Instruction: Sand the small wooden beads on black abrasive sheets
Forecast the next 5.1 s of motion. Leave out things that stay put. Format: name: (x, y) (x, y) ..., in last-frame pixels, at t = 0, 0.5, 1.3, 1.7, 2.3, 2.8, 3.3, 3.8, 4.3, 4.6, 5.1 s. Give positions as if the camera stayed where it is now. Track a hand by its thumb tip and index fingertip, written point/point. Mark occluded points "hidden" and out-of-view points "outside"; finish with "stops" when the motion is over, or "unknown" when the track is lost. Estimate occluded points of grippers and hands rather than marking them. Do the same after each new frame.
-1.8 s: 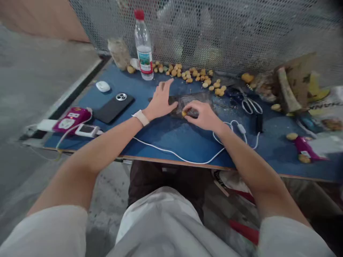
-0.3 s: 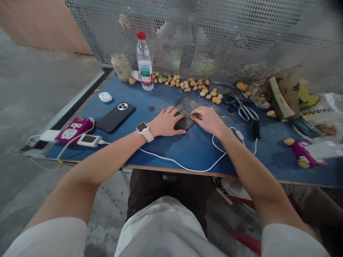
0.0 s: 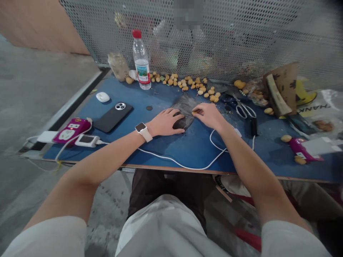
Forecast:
small wooden bead: (193, 113) (186, 121) (185, 120) (184, 126) (183, 127) (182, 124) (185, 124) (183, 122) (183, 121) (182, 121) (181, 124)
right hand: (190, 113)/(190, 114) (184, 124)/(184, 125) (184, 122)/(181, 123) (184, 127)/(181, 128) (181, 127)/(179, 129) (181, 125)/(178, 126) (184, 125)/(178, 125) (184, 123)/(178, 124) (183, 123)/(180, 123) (181, 122)/(177, 122) (181, 126)/(176, 127)

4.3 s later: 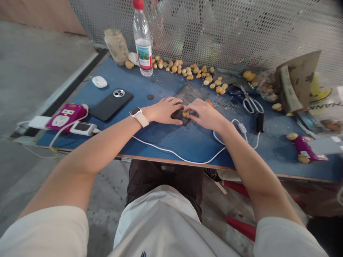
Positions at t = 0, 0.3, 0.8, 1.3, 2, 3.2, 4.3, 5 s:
small wooden bead: (185, 114) (184, 113) (184, 116) (182, 116) (180, 114) (188, 120) (193, 109) (187, 119)
left hand: (182, 123)/(184, 110) (182, 123)/(185, 110) (182, 124)/(186, 109) (182, 124)/(186, 110) (182, 124)/(186, 109) (182, 123)/(187, 104) stops
right hand: (185, 115)/(182, 115) (184, 114)/(179, 114) (183, 118)/(178, 119) (181, 117)/(177, 118) (180, 116)/(177, 118) (186, 122)/(182, 119) (190, 113)/(185, 111) (186, 121)/(183, 123)

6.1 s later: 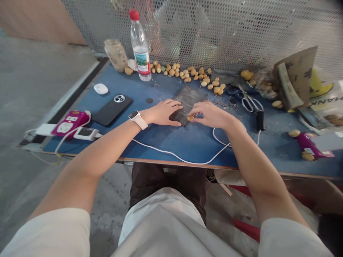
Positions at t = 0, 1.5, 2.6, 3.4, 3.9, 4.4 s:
small wooden bead: (190, 118) (187, 122) (192, 113) (184, 126) (193, 111) (190, 105)
left hand: (181, 125)/(183, 107) (181, 125)/(184, 107) (181, 125)/(184, 107) (180, 125)/(184, 108) (181, 124)/(189, 115) (177, 106)/(181, 107)
right hand: (188, 120)/(186, 119) (184, 125)/(184, 125) (189, 116)/(186, 114) (183, 129)/(182, 129) (191, 115)/(188, 111) (187, 110)/(184, 104)

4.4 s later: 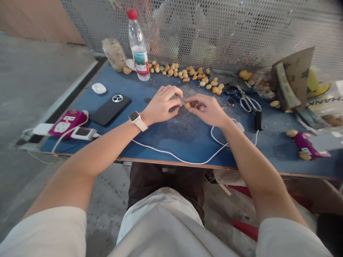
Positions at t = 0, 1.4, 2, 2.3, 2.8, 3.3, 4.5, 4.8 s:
small wooden bead: (188, 106) (185, 105) (183, 107) (182, 110) (186, 104) (188, 103) (186, 105) (185, 106)
left hand: (175, 106)/(179, 108) (182, 106)/(182, 103) (183, 110)/(173, 108) (181, 108)/(175, 108) (180, 106)/(177, 107) (181, 104)/(179, 106) stops
right hand: (185, 110)/(181, 104) (179, 109)/(184, 104) (180, 110)/(182, 108) (177, 113)/(179, 111) (181, 105)/(180, 104) (182, 105)/(182, 101) (182, 108)/(180, 104) (181, 109)/(181, 105)

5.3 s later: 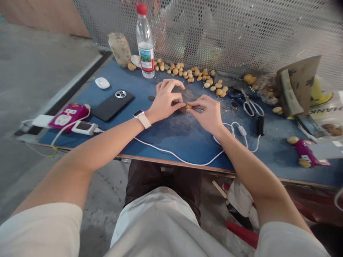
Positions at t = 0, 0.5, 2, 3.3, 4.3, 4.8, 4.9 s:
small wooden bead: (189, 106) (190, 107) (189, 105) (186, 109) (183, 118) (189, 107) (190, 106)
left hand: (187, 104)/(178, 107) (186, 106)/(180, 108) (187, 106)/(178, 109) (184, 113)/(181, 112) (178, 119)/(185, 109) (178, 120)/(184, 109) (180, 121)/(184, 109)
right hand: (182, 109)/(184, 106) (182, 109)/(186, 106) (182, 108)/(185, 105) (181, 113)/(181, 112) (180, 123)/(178, 120) (184, 108)/(186, 107) (185, 109)/(185, 107)

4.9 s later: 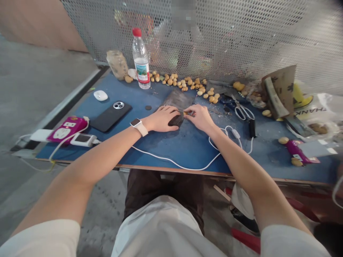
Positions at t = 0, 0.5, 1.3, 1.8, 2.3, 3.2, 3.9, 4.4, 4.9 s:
small wooden bead: (185, 114) (194, 113) (187, 116) (187, 115) (192, 112) (186, 116) (178, 118) (176, 117) (177, 121)
left hand: (177, 128)/(180, 116) (169, 118)/(176, 121) (166, 114)/(173, 112) (169, 110)/(172, 115) (172, 109)/(176, 100) (176, 123)/(176, 114) (171, 114)/(175, 115) stops
right hand: (181, 116)/(181, 114) (190, 110)/(193, 106) (184, 119)/(183, 115) (183, 117)/(183, 113) (188, 115)/(189, 110) (188, 119)/(182, 115) (180, 119)/(172, 114) (178, 118)/(172, 120) (178, 120)/(173, 123)

